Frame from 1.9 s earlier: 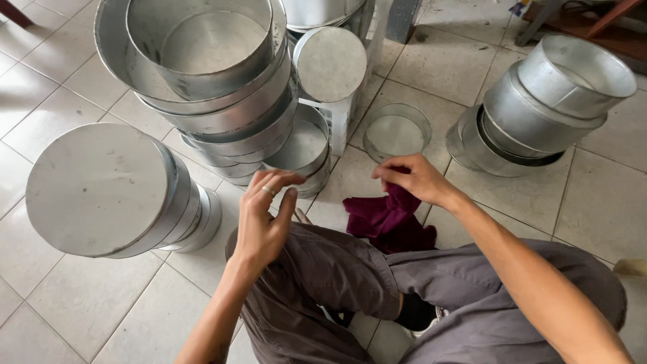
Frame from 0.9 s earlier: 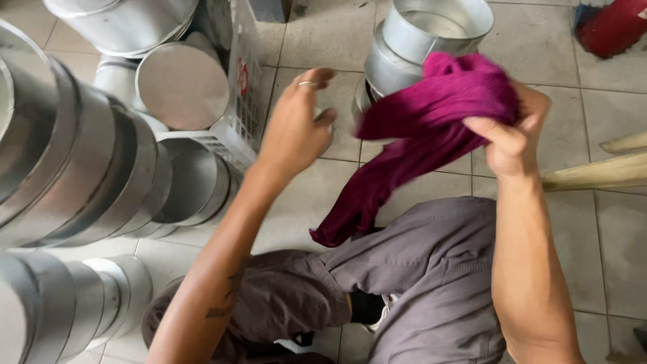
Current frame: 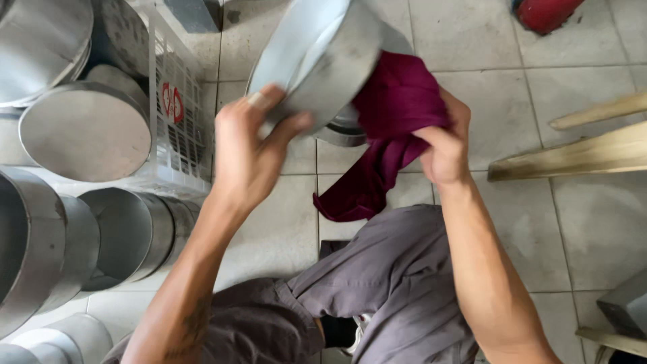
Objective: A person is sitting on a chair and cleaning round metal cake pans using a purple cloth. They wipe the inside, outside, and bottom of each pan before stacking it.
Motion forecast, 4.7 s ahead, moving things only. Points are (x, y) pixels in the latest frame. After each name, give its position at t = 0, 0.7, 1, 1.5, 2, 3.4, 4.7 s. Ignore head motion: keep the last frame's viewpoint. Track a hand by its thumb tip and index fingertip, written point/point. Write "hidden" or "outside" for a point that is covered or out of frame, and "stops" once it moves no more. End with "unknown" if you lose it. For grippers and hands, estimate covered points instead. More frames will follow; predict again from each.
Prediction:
purple cloth: (392, 116) (221, 246) (262, 182) (232, 201) (279, 200) (265, 167) (237, 210)
small round metal cake pan: (313, 63) (249, 232) (242, 241) (246, 244) (257, 240) (207, 236) (241, 238)
left hand: (312, 117)/(283, 121) (253, 260)/(258, 264) (244, 247)/(251, 237) (241, 257)/(251, 267) (249, 240)/(255, 242) (200, 235)/(204, 236) (231, 238)/(241, 232)
right hand: (412, 122)/(416, 116) (231, 283)/(226, 242) (226, 233)/(227, 203) (224, 215)/(229, 205) (264, 180)/(267, 179) (231, 123)/(224, 105) (226, 218)/(215, 207)

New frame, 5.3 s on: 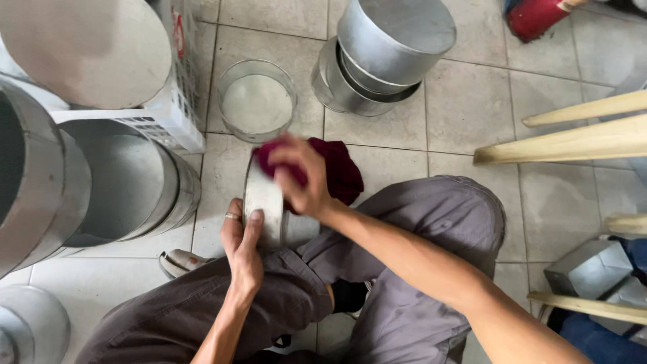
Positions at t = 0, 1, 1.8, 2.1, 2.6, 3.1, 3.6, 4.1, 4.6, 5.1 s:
purple cloth: (321, 167) (298, 151) (298, 145) (297, 177) (328, 160) (318, 158) (297, 183) (312, 168) (323, 168) (307, 170)
small round metal cake pan: (264, 199) (266, 197) (271, 193) (266, 215) (267, 204) (254, 199) (235, 187) (257, 203) (262, 194) (258, 203)
left hand: (259, 207)/(262, 215) (246, 202)/(260, 216) (260, 197)/(259, 182) (250, 207)/(256, 201) (245, 205)/(244, 230) (218, 208)/(231, 203) (198, 199)/(215, 214) (235, 214)/(246, 232) (238, 225)/(234, 254) (250, 199)/(241, 185)
right hand: (277, 173)/(267, 161) (261, 146)/(251, 152) (282, 126)/(279, 125) (259, 213)/(245, 202) (267, 161)/(254, 156) (276, 178)/(268, 164) (258, 236)/(251, 223) (272, 196)/(258, 179) (287, 126)/(270, 133) (271, 132)/(272, 126)

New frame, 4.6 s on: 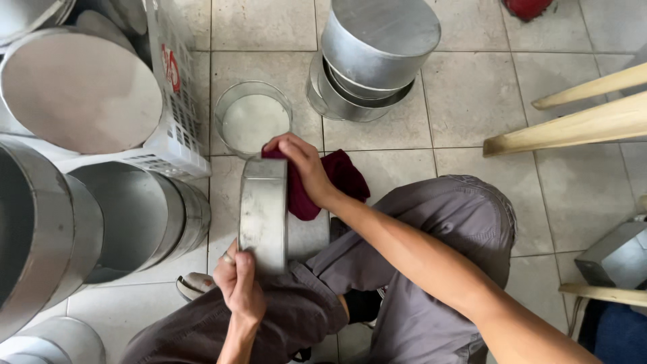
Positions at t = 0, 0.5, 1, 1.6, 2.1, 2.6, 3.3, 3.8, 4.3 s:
purple cloth: (321, 182) (307, 186) (281, 199) (306, 191) (316, 186) (312, 182) (314, 245) (288, 230) (332, 199)
small round metal cake pan: (264, 214) (264, 222) (260, 218) (264, 223) (221, 206) (279, 222) (281, 208) (286, 228) (284, 224)
left hand: (243, 248)/(243, 275) (255, 219)/(248, 206) (253, 223)/(266, 227) (247, 229)/(261, 239) (176, 234)/(192, 232) (259, 234)/(267, 251) (229, 209)/(230, 186) (246, 212)/(241, 188) (248, 207)/(244, 189)
right hand: (281, 146)/(267, 154) (268, 153)/(268, 147) (249, 194)/(252, 182) (258, 203)/(253, 184) (272, 189)/(271, 175) (277, 173)/(270, 170) (297, 275)/(282, 260) (273, 236)/(259, 217) (255, 235)/(253, 231)

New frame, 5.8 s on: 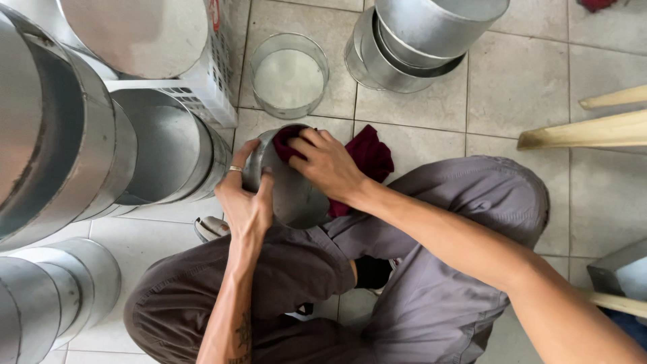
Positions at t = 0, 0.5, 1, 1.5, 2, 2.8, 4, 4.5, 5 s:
purple cloth: (354, 162) (352, 173) (364, 161) (345, 124) (323, 168) (347, 153) (365, 148) (350, 145) (331, 149)
small round metal cake pan: (290, 177) (290, 170) (321, 179) (297, 157) (279, 153) (292, 162) (293, 174) (301, 170) (293, 181)
left hand: (267, 176)/(257, 144) (258, 166)/(248, 137) (315, 199)/(308, 194) (247, 160)/(267, 160) (234, 168)/(250, 165) (250, 187)/(264, 189) (280, 175)/(282, 180) (308, 182)/(305, 193) (295, 188)/(300, 191)
right hand: (294, 158)/(294, 165) (292, 236)/(276, 210) (358, 193)/(330, 162) (340, 146)/(336, 100) (286, 187)/(261, 173) (300, 186)/(285, 154) (310, 155)/(296, 128) (312, 160)/(293, 145) (314, 148)/(293, 125)

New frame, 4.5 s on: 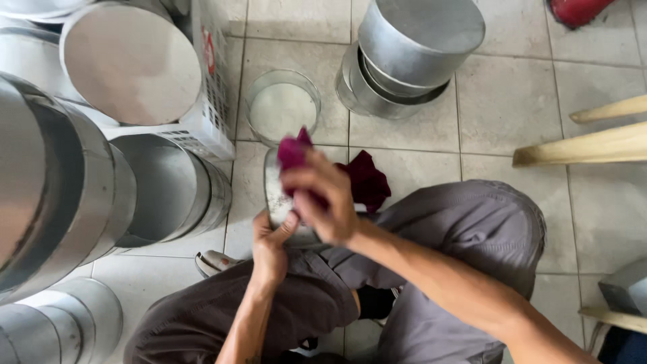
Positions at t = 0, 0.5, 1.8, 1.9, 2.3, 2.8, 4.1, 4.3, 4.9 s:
purple cloth: (334, 174) (316, 178) (304, 214) (295, 239) (289, 246) (322, 224) (425, 140) (443, 131) (454, 122)
small round metal cake pan: (291, 197) (282, 211) (225, 287) (183, 312) outside outside hidden hidden hidden
wider round metal cake pan: (421, 36) (421, 36) (421, 36) (421, 36) (421, 36) (421, 36) (421, 36) (421, 36) (447, 18)
left hand: (298, 209)/(296, 220) (284, 218)/(289, 220) (280, 338)/(272, 319) (244, 359)/(234, 346) outside unknown
right hand: (296, 192)/(278, 177) (299, 178)/(278, 157) (296, 221)/(268, 205) (265, 254)/(246, 239) (261, 254)/(246, 243) (283, 229)/(274, 219) (442, 91)/(429, 70) (523, 46)/(512, 31) (519, 44)/(505, 30)

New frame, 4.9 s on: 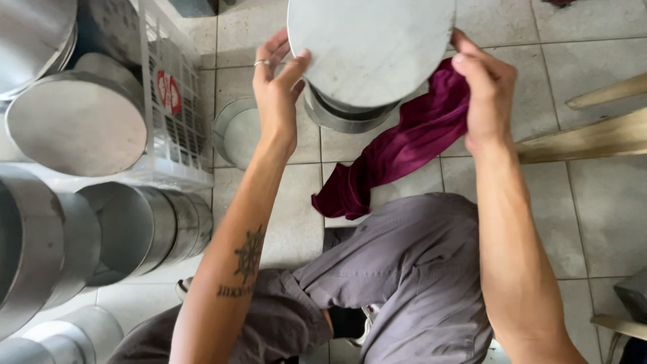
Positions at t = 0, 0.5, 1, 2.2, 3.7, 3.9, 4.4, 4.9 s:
purple cloth: (404, 142) (366, 160) (253, 230) (275, 225) (254, 234) (267, 211) (280, 212) (271, 216)
wider round metal cake pan: (370, 45) (262, 186) (249, 218) (266, 246) (260, 224) (256, 241) (271, 236) (254, 235)
left hand: (305, 55)/(290, 33) (216, 193)/(223, 180) (231, 236)/(245, 244) (239, 241)/(259, 245) (218, 245)/(225, 270) (223, 255)/(224, 282) (245, 232)/(258, 245) (229, 233)/(239, 215)
right hand: (453, 59)/(441, 45) (403, 88)/(390, 76) (219, 234)/(209, 215) (232, 253)/(223, 240) (242, 296)/(220, 304) (240, 209)/(229, 206) (250, 211)/(237, 203) (239, 239)/(227, 232)

